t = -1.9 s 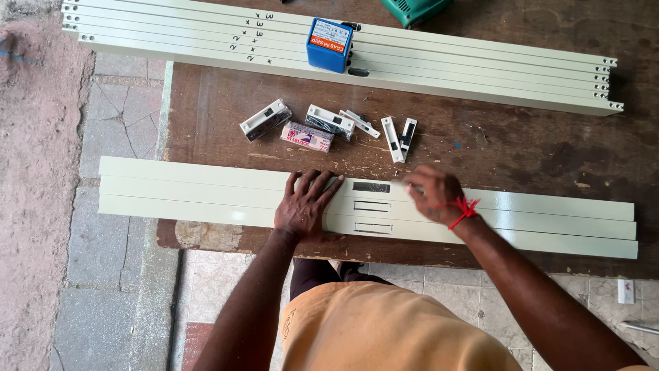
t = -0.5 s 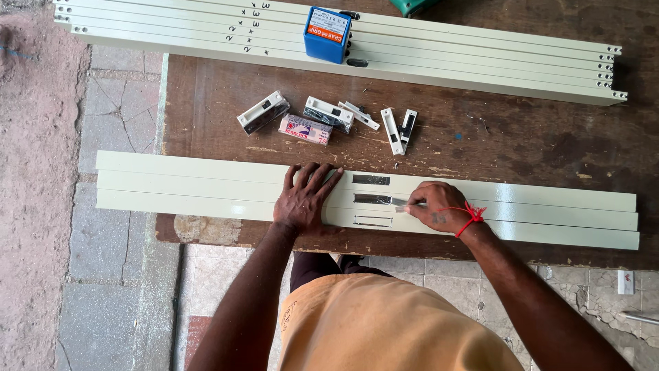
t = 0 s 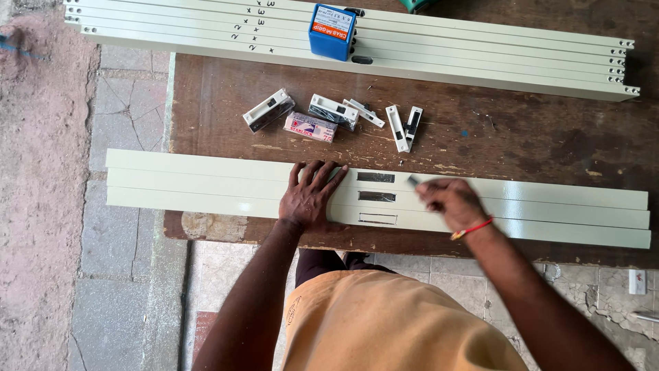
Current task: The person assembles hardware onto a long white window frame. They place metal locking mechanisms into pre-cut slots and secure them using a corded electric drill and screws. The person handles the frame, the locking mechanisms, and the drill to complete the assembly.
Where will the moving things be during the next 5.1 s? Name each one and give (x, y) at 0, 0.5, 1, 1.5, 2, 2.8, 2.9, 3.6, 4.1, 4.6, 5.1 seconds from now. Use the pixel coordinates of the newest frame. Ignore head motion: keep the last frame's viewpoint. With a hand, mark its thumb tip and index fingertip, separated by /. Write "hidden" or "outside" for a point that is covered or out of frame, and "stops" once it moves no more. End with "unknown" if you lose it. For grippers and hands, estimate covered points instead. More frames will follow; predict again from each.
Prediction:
small cut-out metal strip: (415, 183) (453, 109) stops
small cut-out metal strip: hidden (384, 218) (405, 178) (421, 180) (422, 182) stops
right hand: (420, 193)/(416, 191) (391, 217)/(394, 217) (410, 182)/(414, 183) (432, 184)/(432, 180) (394, 196)/(400, 196) (415, 192)/(406, 181) (426, 190)/(411, 175) (400, 213)/(394, 199) (404, 222)/(393, 199) (403, 217)/(395, 200) (402, 221)/(390, 199)

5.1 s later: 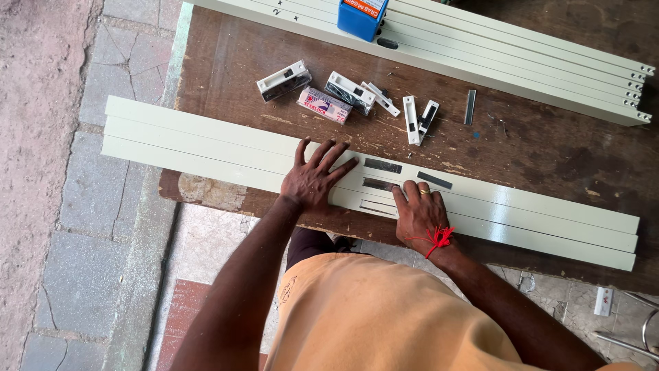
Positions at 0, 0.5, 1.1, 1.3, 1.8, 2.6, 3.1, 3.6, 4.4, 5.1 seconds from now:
small cut-out metal strip: (435, 180) (435, 180) (435, 180) (435, 180) (429, 178) (414, 194) (404, 204) (424, 206) (430, 156) (421, 201)
small cut-out metal strip: (378, 207) (378, 213) (377, 214) (378, 213) (379, 213) (382, 206) (389, 208) (412, 221) (471, 94) (473, 93)
left hand: (340, 215)/(355, 158) (345, 228)/(353, 173) (344, 226)/(352, 173) (344, 226)/(352, 173) (333, 220)/(352, 156) (343, 215)/(354, 149) stops
right hand: (406, 212)/(396, 189) (407, 219)/(400, 194) (411, 216)/(402, 198) (407, 206)/(399, 196) (434, 182)/(442, 176) (415, 211)/(412, 209) (415, 202)/(413, 204) (423, 218)/(425, 217) (445, 170)/(437, 162) (433, 197)/(426, 194)

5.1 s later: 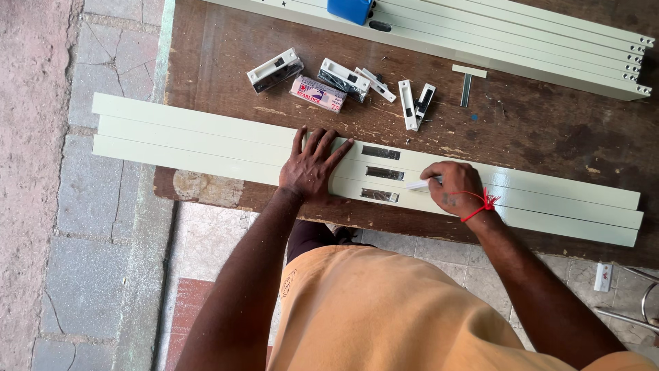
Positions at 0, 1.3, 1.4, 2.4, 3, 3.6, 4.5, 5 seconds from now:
small cut-out metal strip: (420, 184) (439, 175) stops
right hand: (433, 180)/(425, 178) (399, 207)/(401, 208) (405, 189)/(405, 189) (401, 189)/(391, 190) (383, 197)/(381, 192) (400, 197)/(405, 199) (401, 195)/(401, 197) (405, 200)/(399, 202)

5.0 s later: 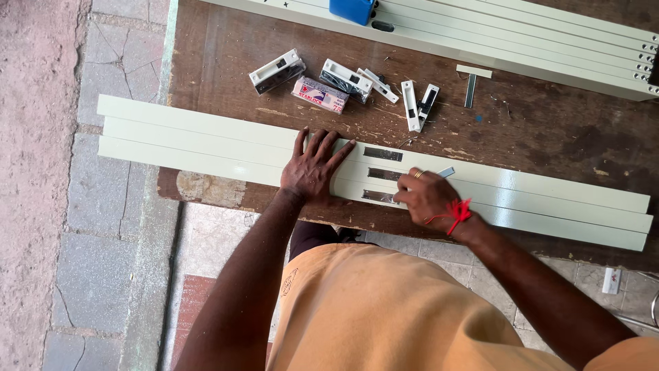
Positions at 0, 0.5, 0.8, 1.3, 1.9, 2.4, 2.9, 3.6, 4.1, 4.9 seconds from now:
small cut-out metal strip: (445, 173) (445, 173) (445, 173) (445, 173) (436, 176) (430, 178) (379, 194) stops
right hand: (408, 198)/(402, 201) (410, 202)/(398, 199) (404, 198)/(387, 198) (398, 197)/(384, 199) (398, 166)/(402, 164) (437, 181)/(442, 173) (391, 200)/(393, 200) stops

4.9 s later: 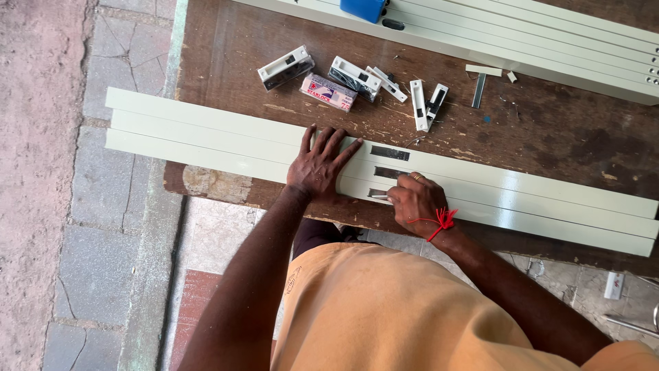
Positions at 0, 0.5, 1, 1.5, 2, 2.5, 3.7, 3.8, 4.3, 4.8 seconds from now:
small cut-out metal strip: (381, 196) (378, 194) (377, 195) (380, 196) (377, 193) (396, 176) (462, 126) (467, 122) stops
white sliding window latch: (419, 105) (419, 105) (419, 105) (419, 105) (419, 105) (419, 105) (419, 101) (398, 133) (379, 145) (388, 148)
right hand: (394, 199)/(394, 200) (381, 199)/(383, 198) (384, 199)/(385, 199) (387, 199)/(388, 200) (384, 200)/(385, 201) (404, 184)/(404, 182) (422, 121)/(426, 119) (408, 141)/(409, 141) (393, 155)/(397, 159) (371, 95)/(376, 72)

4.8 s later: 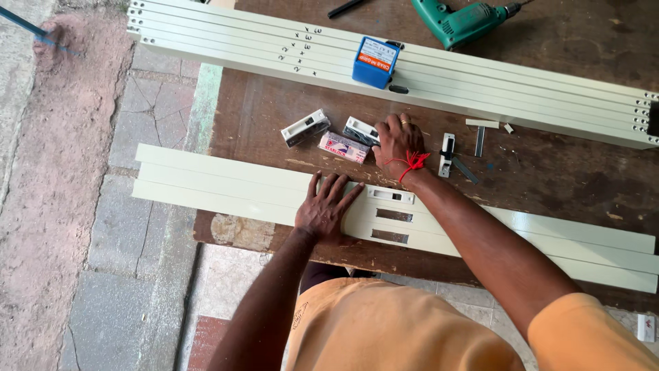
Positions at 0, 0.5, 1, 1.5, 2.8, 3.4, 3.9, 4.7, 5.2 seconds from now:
white window latch set in plastic wrap: (362, 132) (368, 138) (406, 219) (433, 246) (293, 224) (389, 241) (371, 235) outside outside
small black latch hook: hidden hidden hidden hidden hidden (390, 232) (429, 213) (332, 322) hidden
left hand: (352, 245)/(360, 182) (357, 248)/(360, 185) (395, 219)/(398, 194) (408, 218)/(404, 208) (320, 228)/(307, 193) (392, 246)/(390, 220) (385, 240)/(374, 218) outside outside
right hand: (378, 150)/(381, 131) (382, 158)/(387, 134) (396, 224)/(400, 202) (414, 249)/(435, 247) (328, 216)/(326, 204) (403, 243)/(402, 233) (441, 211)/(440, 207) (339, 315)/(334, 313) (322, 268)/(320, 247)

